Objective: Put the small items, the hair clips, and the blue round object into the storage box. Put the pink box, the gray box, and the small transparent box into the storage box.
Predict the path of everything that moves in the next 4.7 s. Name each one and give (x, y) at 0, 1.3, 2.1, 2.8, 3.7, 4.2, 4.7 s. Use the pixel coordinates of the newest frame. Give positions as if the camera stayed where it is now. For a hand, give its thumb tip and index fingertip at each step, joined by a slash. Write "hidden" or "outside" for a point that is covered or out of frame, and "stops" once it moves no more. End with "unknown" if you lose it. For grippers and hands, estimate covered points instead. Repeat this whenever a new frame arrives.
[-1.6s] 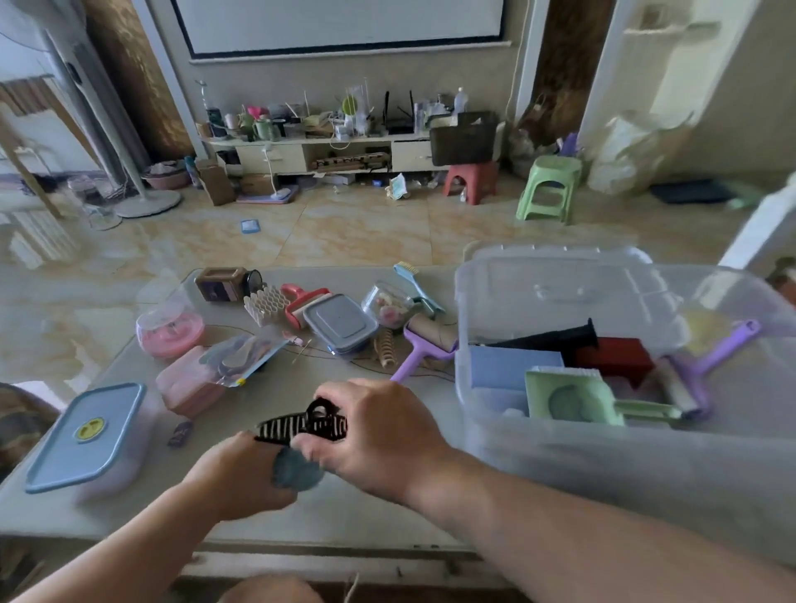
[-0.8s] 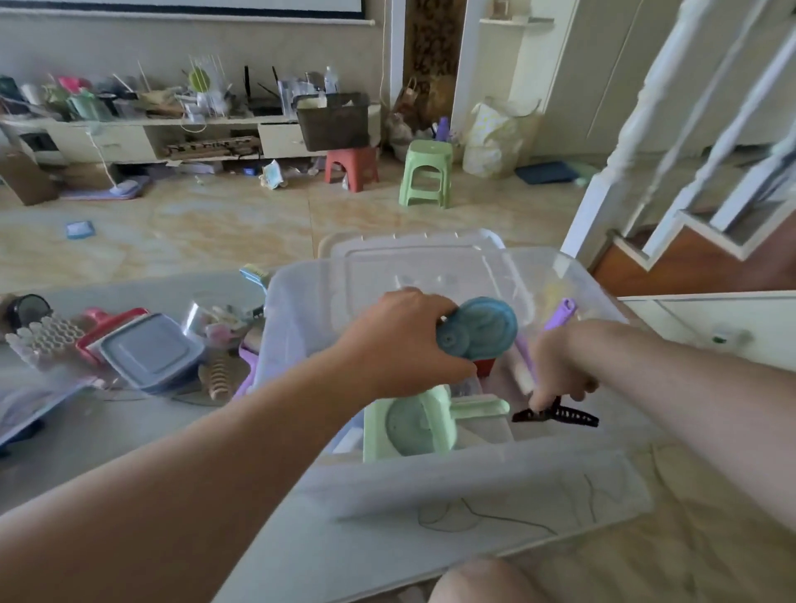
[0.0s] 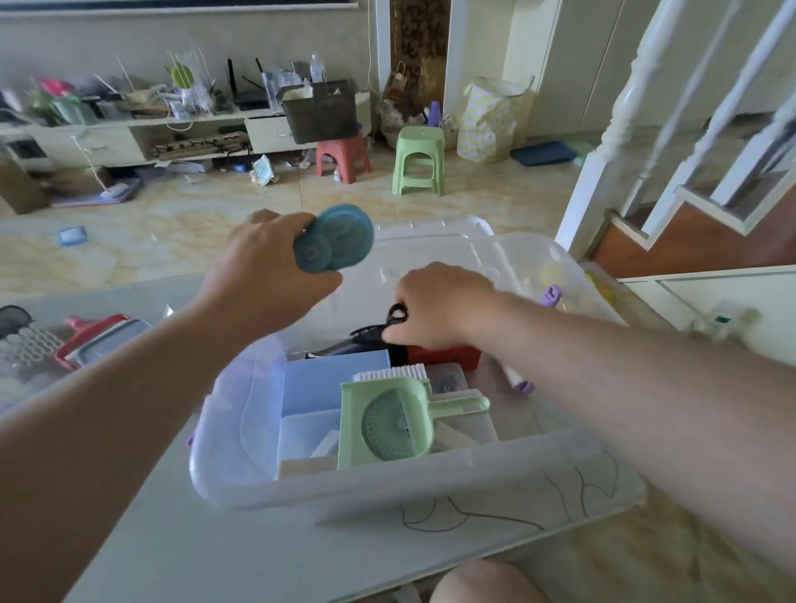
black hair claw clip with loop: (371, 333) (310, 347) stops
blue round object: (335, 239) (465, 373) (391, 409) hidden hidden hidden hidden
clear plastic pouch of pastel items: (4, 430) (4, 430) (4, 430) (4, 430) (93, 428) (13, 235) (389, 341)
black rectangular hair claw clip: hidden hidden hidden hidden (1, 483) outside (287, 295)
left hand: (334, 275)/(323, 242) (318, 342)/(334, 317) (169, 388)/(179, 362) outside outside outside (280, 295)/(283, 272)
right hand: (388, 330)/(422, 323) (479, 357)/(467, 355) (213, 360)/(212, 298) outside (83, 451)/(85, 436) outside (412, 368)/(408, 344)

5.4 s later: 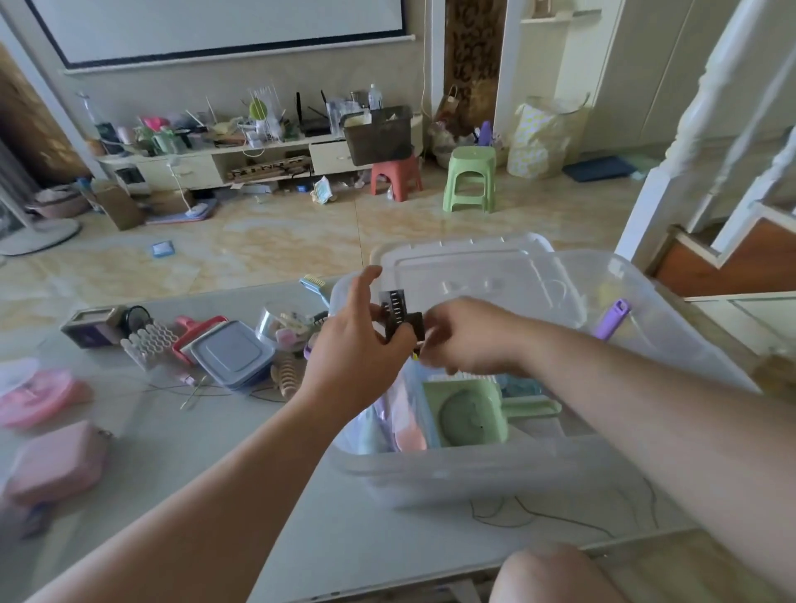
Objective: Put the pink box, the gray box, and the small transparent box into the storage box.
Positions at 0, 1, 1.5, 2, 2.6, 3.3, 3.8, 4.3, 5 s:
black rectangular hair claw clip: (400, 316) (388, 328) (391, 336) stops
purple lint roller: (311, 365) (311, 365) (311, 365) (311, 365) (226, 394) (148, 468) (310, 256) (592, 372) (559, 369)
pink box: (57, 463) (57, 463) (57, 463) (57, 463) (57, 463) (62, 462) (149, 402) (273, 317) (495, 345)
left hand: (405, 321)/(384, 269) (374, 330)/(379, 295) (249, 407)/(256, 378) outside outside (94, 454)/(81, 430) unknown
right hand: (417, 359)/(409, 341) (412, 334)/(403, 330) (297, 302)/(273, 282) (290, 435)/(277, 414) (245, 417)/(218, 426) (177, 406)/(187, 391) (406, 162)/(412, 160) (578, 305)/(593, 306) (550, 300)/(533, 285)

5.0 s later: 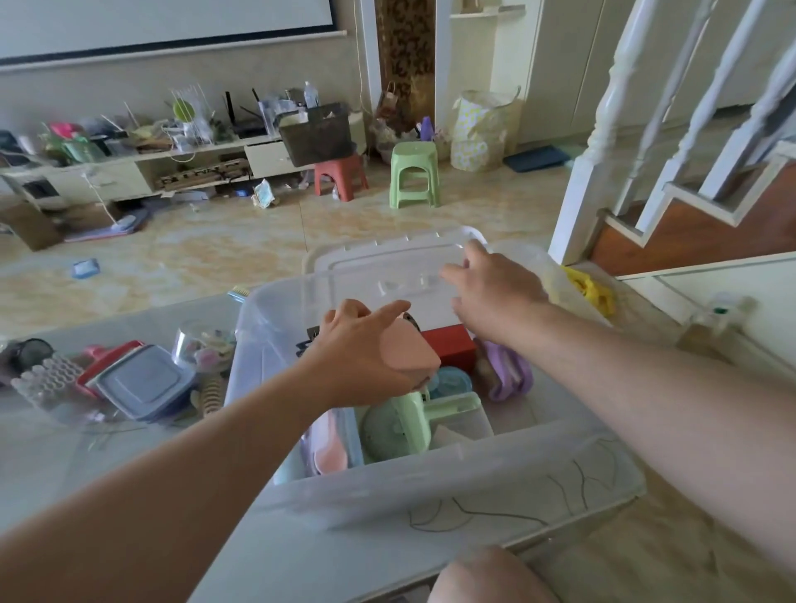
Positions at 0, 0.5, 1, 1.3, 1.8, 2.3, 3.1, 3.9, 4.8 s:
pink box: (405, 351) (391, 333) (480, 359) (469, 403) (451, 419) stops
gray lidded box: (146, 382) (146, 382) (146, 382) (146, 382) (146, 382) (146, 382) (120, 387) (67, 506) (415, 309)
small transparent box: (203, 348) (203, 348) (203, 348) (203, 348) (203, 348) (203, 348) (194, 367) (342, 322) (508, 414)
left hand: (430, 373)/(409, 298) (362, 288)/(380, 314) (443, 444)/(438, 422) (410, 454)/(409, 431) (351, 425)/(369, 374) (90, 457)/(85, 412) (155, 409)/(171, 374) (96, 529)/(64, 461) (402, 372)/(408, 264)
right hand: (470, 295)/(453, 281) (402, 350)/(370, 292) (479, 363)/(465, 328) (478, 415)/(448, 394) (410, 390)/(404, 374) (112, 388)/(92, 356) (207, 390)/(185, 348) (349, 341)/(359, 276) (525, 405)/(528, 411)

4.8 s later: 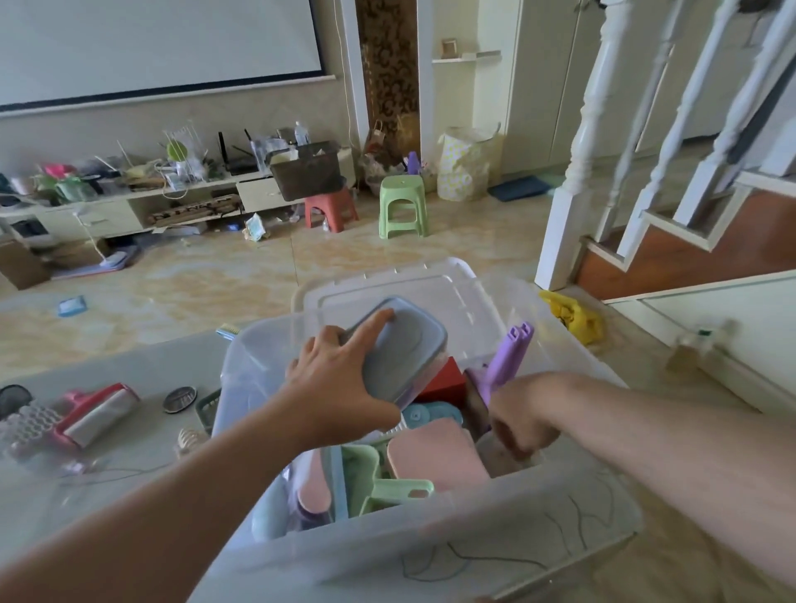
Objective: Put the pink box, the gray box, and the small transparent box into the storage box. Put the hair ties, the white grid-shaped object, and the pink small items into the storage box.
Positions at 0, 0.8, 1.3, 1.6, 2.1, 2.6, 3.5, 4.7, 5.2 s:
gray lidded box: (400, 352) (524, 406) (525, 436) (484, 441) stops
beige hair claw clip: (190, 441) (190, 441) (190, 441) (187, 441) (180, 439) (235, 431) (386, 410) (379, 431) (381, 417)
roll of tan tape: hidden hidden hidden hidden (230, 442) (204, 475) (532, 436) hidden hidden
left hand: (391, 414)/(393, 305) (464, 440)/(472, 408) (401, 446)/(422, 415) (204, 411)/(223, 392) (179, 481)/(197, 430) (143, 557)/(151, 511) (401, 448)/(394, 379) (342, 470)/(358, 436) (133, 463)/(143, 438)
right hand: (517, 441)/(521, 447) (470, 357)/(469, 364) (497, 391)/(483, 406) (301, 363)/(279, 331) (200, 435)/(207, 422) (206, 493)/(211, 469) (554, 441)/(539, 432) (382, 428)/(378, 423) (185, 395)/(159, 371)

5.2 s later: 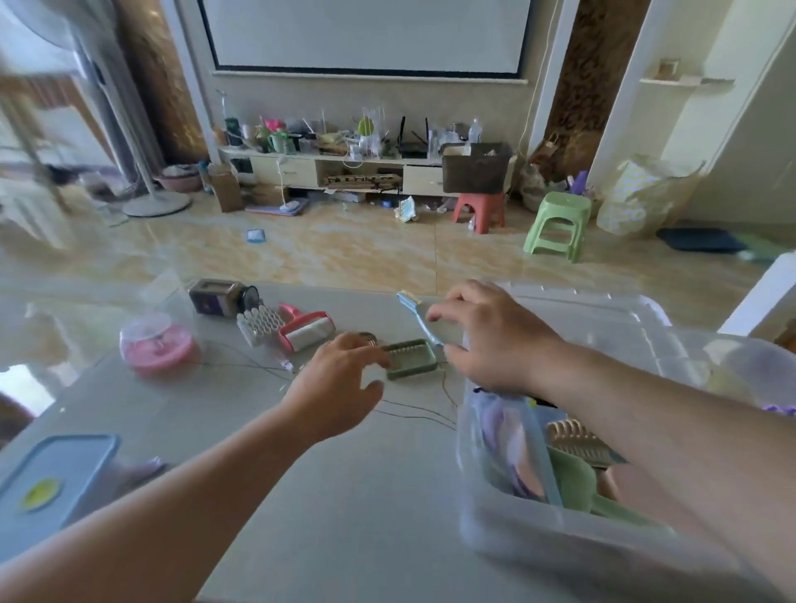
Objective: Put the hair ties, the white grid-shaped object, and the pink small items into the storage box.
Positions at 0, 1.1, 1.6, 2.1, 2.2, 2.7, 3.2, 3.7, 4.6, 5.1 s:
red lint roller: (305, 329) (301, 318) (583, 324) (634, 412) (642, 429) stops
white grid-shaped object: (260, 324) (256, 327) (470, 333) (590, 395) (588, 392) (587, 401) (682, 399) (709, 430) (729, 467) (752, 495)
left hand: (383, 383)/(390, 366) (263, 347)/(248, 305) (478, 348)/(460, 267) (593, 418)/(577, 332) (592, 415)/(576, 332) (584, 424)/(578, 347) (619, 407)/(599, 366) (612, 442)/(597, 407) (650, 501)/(662, 491) (641, 500)/(655, 475)
right hand: (452, 345)/(429, 317) (293, 348)/(307, 297) (589, 391)/(557, 320) (705, 432)/(638, 380) (687, 417)/(635, 383) (629, 418)/(587, 352) (680, 420)/(709, 400) (677, 457)/(687, 400) (700, 504)/(675, 428) (711, 485)/(686, 445)

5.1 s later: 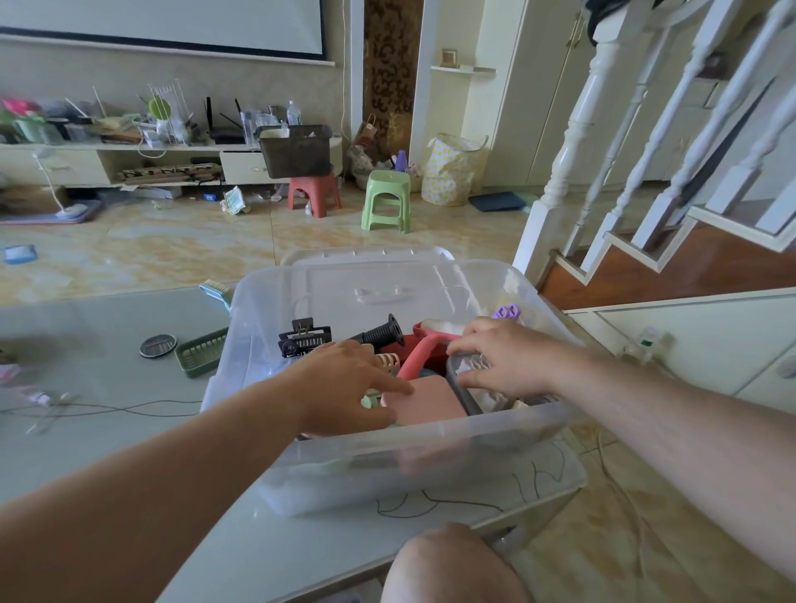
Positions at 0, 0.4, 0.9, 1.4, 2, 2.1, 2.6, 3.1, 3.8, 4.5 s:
small pink and white items: (40, 399) (40, 399) (40, 399) (40, 399) (41, 411) (42, 411) (129, 368) (306, 281) (345, 397) (357, 409)
golden-brown hair accessory with pink piece: (7, 366) (7, 366) (7, 366) (7, 366) (1, 372) outside outside (293, 291) (325, 355) (317, 409)
left hand: (397, 408)/(415, 384) (299, 321)/(316, 308) outside/(13, 456) outside outside/(7, 375) outside/(6, 391) outside (290, 311)/(290, 305) (307, 357)/(338, 341) (309, 382)/(335, 392)
right hand: (455, 379)/(441, 354) (325, 363)/(330, 305) outside (23, 438)/(33, 379) (13, 430)/(34, 414) (25, 425)/(40, 417) outside (269, 306)/(274, 286) (341, 404)/(352, 405) (405, 371)/(392, 378)

